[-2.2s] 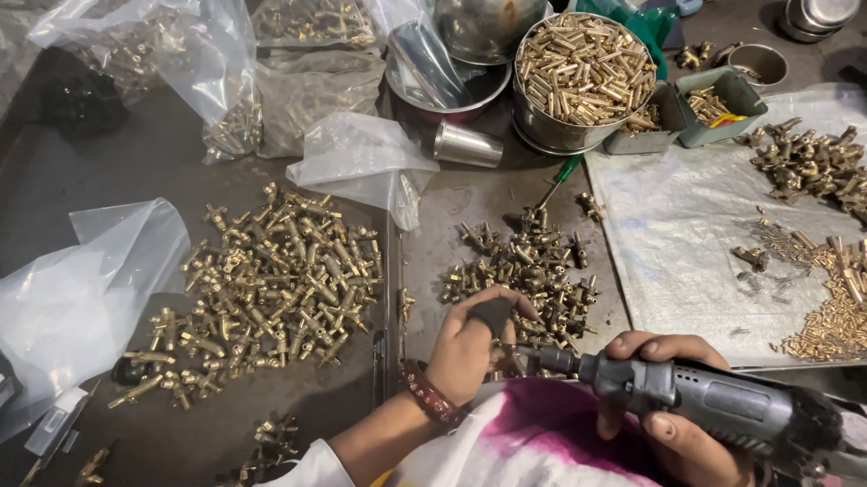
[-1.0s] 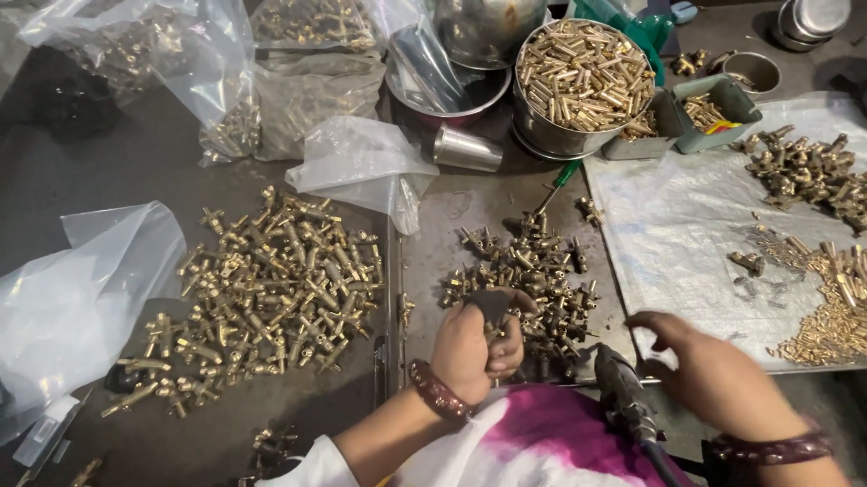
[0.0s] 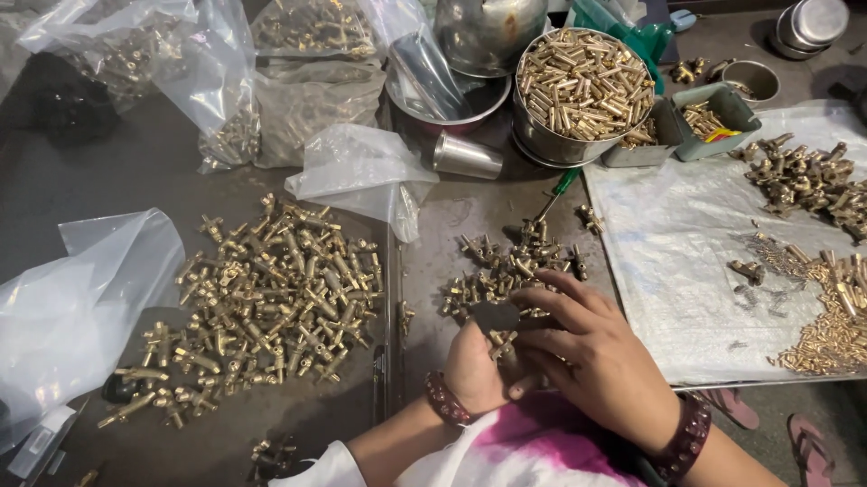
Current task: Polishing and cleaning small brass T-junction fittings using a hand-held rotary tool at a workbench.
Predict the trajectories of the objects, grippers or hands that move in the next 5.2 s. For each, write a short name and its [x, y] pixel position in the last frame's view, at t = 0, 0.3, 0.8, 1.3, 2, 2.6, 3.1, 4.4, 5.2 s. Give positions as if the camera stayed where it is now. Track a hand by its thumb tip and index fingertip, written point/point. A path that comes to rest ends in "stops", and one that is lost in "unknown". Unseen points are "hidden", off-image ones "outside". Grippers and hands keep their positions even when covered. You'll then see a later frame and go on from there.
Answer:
grey hand-held rotary tool: [623, 401] [623, 401] [623, 401] [623, 401] [623, 401] [621, 400] [685, 386] [724, 420] [705, 443]
brass T-junction fitting: [503, 344] [508, 343] [515, 349] [518, 353] [515, 351] [524, 353] [519, 346] [513, 345] [516, 352]
left hand: [494, 303]/[536, 307] [503, 298]/[542, 302] [510, 304]/[530, 302] [515, 307]/[540, 293] [517, 310]/[550, 325] [536, 317]/[554, 339] [520, 326]/[544, 328] [511, 304]/[550, 329] [517, 317]/[549, 326]
right hand: [531, 360]/[518, 337] [538, 337]/[532, 315] [536, 356]/[531, 340] [537, 357]/[532, 348] [611, 326]/[607, 314] [607, 413]/[592, 339] [612, 394]/[626, 350] [665, 453]/[677, 383] [636, 475]/[647, 410]

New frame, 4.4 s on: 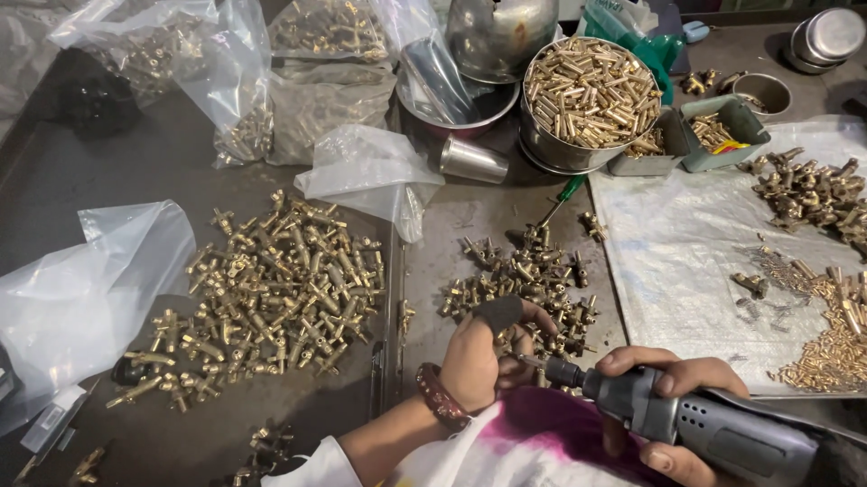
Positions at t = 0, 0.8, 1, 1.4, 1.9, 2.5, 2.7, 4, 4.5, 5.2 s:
grey hand-held rotary tool: [711, 425] [692, 447] [696, 446] [681, 434] [667, 432] [666, 390] [675, 380] [681, 419] [704, 387] [715, 385]
brass T-junction fitting: hidden hidden hidden hidden hidden hidden [441, 295] [513, 331] hidden hidden
left hand: [508, 303]/[545, 330] [514, 317]/[545, 326] [518, 321]/[550, 334] [382, 279]/[382, 259] [439, 308]/[449, 290] [445, 299]/[450, 294] [446, 299]/[456, 275] [514, 294]/[539, 313] [389, 282]/[379, 278] [466, 275]/[468, 269]
right hand: [650, 455]/[666, 386] [622, 476]/[636, 412] [625, 475]/[639, 406] [608, 444]/[625, 395] [599, 438]/[611, 390] [603, 409]/[611, 359] [611, 399]/[620, 351] [615, 439]/[628, 388] [641, 402]/[651, 351] [646, 400]/[660, 348]

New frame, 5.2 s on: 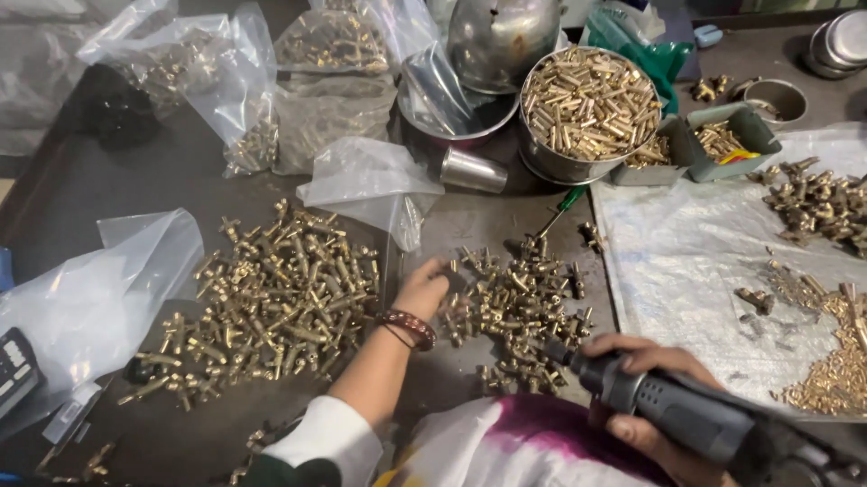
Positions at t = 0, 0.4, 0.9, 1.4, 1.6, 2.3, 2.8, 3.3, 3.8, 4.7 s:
grey hand-held rotary tool: [680, 409] [618, 443] [615, 485] [674, 472] [711, 435] [705, 414] [600, 403] [600, 379] [614, 375] [617, 376]
brass T-junction fitting: [450, 269] [457, 355] [437, 391] [481, 398] [497, 382] hidden hidden hidden hidden hidden
brass T-junction fitting: hidden hidden hidden hidden hidden [443, 323] [459, 360] [434, 338] [442, 354] hidden
left hand: [457, 284]/[460, 279] [463, 323]/[477, 347] [427, 341]/[464, 367] [466, 377]/[495, 362] [486, 360]/[511, 354] [439, 347]/[438, 316] [449, 328]/[460, 332] [430, 297]/[460, 327] [445, 320]/[470, 335] [452, 330]/[444, 329]
right hand: [610, 420]/[624, 368] [545, 460]/[551, 404] outside/[566, 436] outside/[614, 414] [649, 457]/[640, 386] [643, 441]/[636, 379] [534, 422]/[540, 367] [559, 394]/[559, 342] [583, 389]/[573, 341] [572, 387]/[575, 338]

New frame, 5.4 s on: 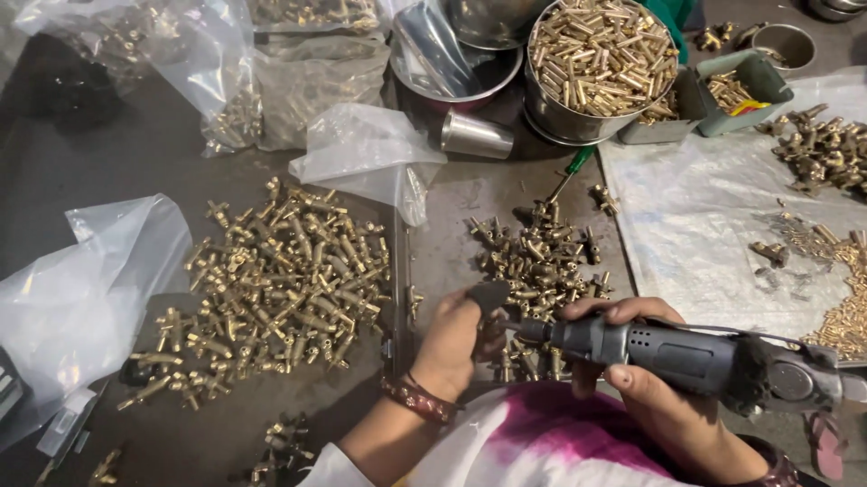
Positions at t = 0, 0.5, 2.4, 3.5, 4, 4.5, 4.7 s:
grey hand-held rotary tool: [673, 357] [679, 359] [635, 381] [657, 380] [702, 369] [702, 289] [699, 301]
brass T-junction fitting: hidden hidden hidden hidden [499, 256] [503, 300] [506, 300]
left hand: [491, 294]/[500, 305] [469, 279]/[504, 312] [139, 165]/[189, 94] [446, 281]/[510, 166] [479, 278]/[497, 249] [483, 274]/[498, 265] [496, 264]/[520, 280]
right hand: [615, 374]/[614, 318] [624, 383]/[615, 322] [540, 404]/[542, 345] [567, 397]/[569, 341] [621, 383]/[621, 333] [633, 318]/[626, 266] [633, 334]/[622, 278]

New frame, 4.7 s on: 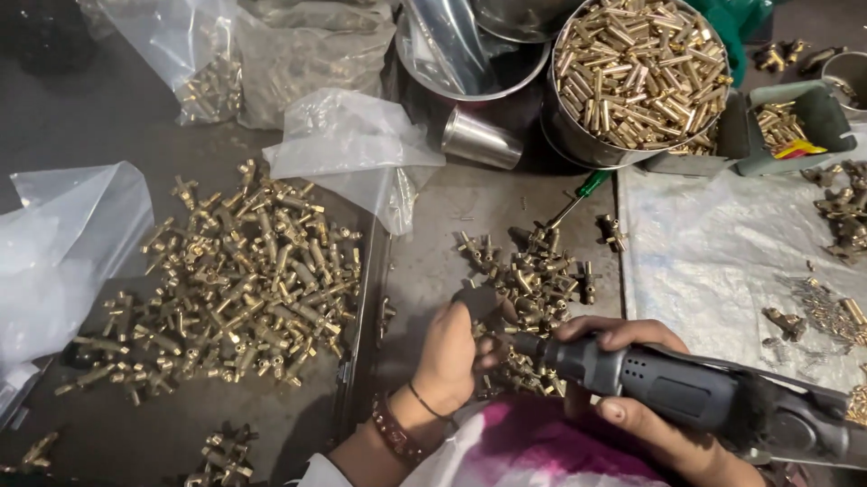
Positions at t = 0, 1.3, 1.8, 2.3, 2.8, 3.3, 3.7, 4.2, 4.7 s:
grey hand-held rotary tool: [680, 388] [670, 431] [670, 382] [700, 432] [720, 456] [680, 437] [661, 406] [678, 397] [685, 461]
brass T-junction fitting: hidden hidden [463, 259] [490, 349] [494, 380] hidden hidden hidden hidden
brass T-junction fitting: hidden hidden hidden hidden hidden hidden [467, 230] [464, 305] [484, 363]
left hand: [481, 294]/[503, 315] [400, 254]/[395, 242] [457, 250]/[463, 235] [491, 314]/[518, 330] [494, 338]/[528, 356] [354, 292]/[351, 280] [492, 252]/[481, 249] [466, 279]/[476, 280] [484, 326]/[501, 354]
right hand: [603, 408]/[603, 343] [592, 443]/[592, 387] [599, 400]/[600, 349] [627, 449]/[629, 374] [659, 480]/[644, 393] [609, 460]/[605, 395] [585, 427]/[583, 375] [603, 415]/[604, 355] [609, 476]/[609, 400]

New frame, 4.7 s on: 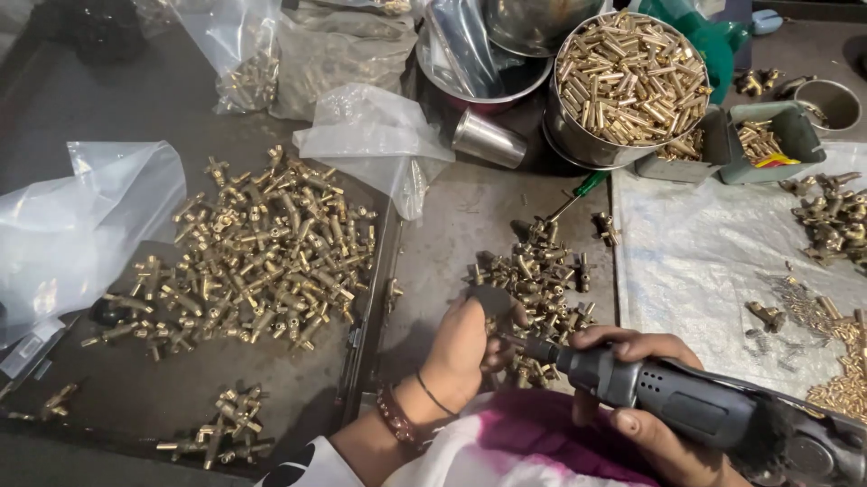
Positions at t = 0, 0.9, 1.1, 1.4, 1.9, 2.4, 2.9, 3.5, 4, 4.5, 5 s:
grey hand-held rotary tool: [691, 400] [688, 377] [684, 351] [667, 340] [665, 371] [685, 400] [700, 356] [670, 360] [653, 384] [673, 359] [678, 334]
brass T-junction fitting: hidden hidden hidden hidden [465, 244] [488, 319] [497, 326] hidden hidden hidden hidden
brass T-junction fitting: hidden hidden hidden hidden hidden hidden hidden hidden [458, 289] [487, 301] [481, 294]
left hand: [499, 294]/[515, 320] [495, 293]/[519, 296] [364, 239]/[365, 229] [471, 284]/[463, 266] [471, 253]/[475, 241] [493, 287]/[506, 315] [505, 295]/[526, 306] [365, 241]/[362, 231] [450, 295]/[458, 282] [486, 276]/[495, 281] [481, 263]/[499, 283]
right hand: [619, 417]/[620, 350] [606, 393]/[611, 331] [610, 359]/[616, 306] [595, 352]/[600, 304] [590, 377]/[601, 326] [606, 417]/[613, 348] [652, 379]/[635, 315] [603, 383]/[600, 325] [580, 403]/[579, 347] [600, 370]/[607, 310] [621, 351]/[614, 296]

